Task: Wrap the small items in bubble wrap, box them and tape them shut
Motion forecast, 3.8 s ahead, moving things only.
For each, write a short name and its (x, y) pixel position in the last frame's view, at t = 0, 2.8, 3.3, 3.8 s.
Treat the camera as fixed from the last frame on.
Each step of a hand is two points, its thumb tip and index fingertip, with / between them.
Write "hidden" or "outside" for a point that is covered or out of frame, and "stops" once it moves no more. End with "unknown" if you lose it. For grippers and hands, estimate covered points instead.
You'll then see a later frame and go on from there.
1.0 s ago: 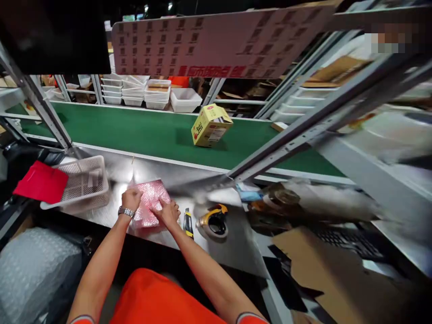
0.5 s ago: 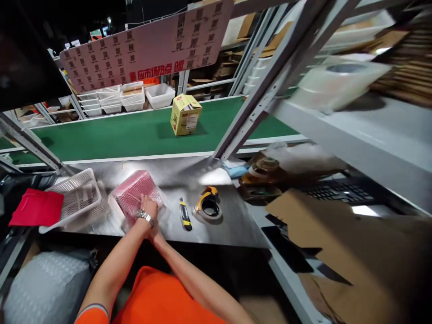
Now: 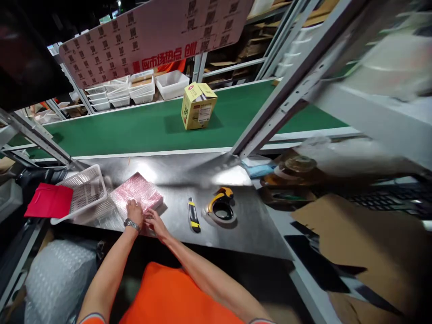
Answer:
pink bubble-wrapped package: (136, 197) (155, 196) stops
yellow tape dispenser: (221, 206) (178, 180) (172, 207) (187, 220)
left hand: (140, 212)/(139, 203) (159, 216)/(163, 207) (162, 213)/(165, 206) (163, 218)/(161, 198)
right hand: (145, 221)/(146, 210) (172, 168)/(171, 169) (172, 200)/(171, 203) (183, 203)/(183, 208)

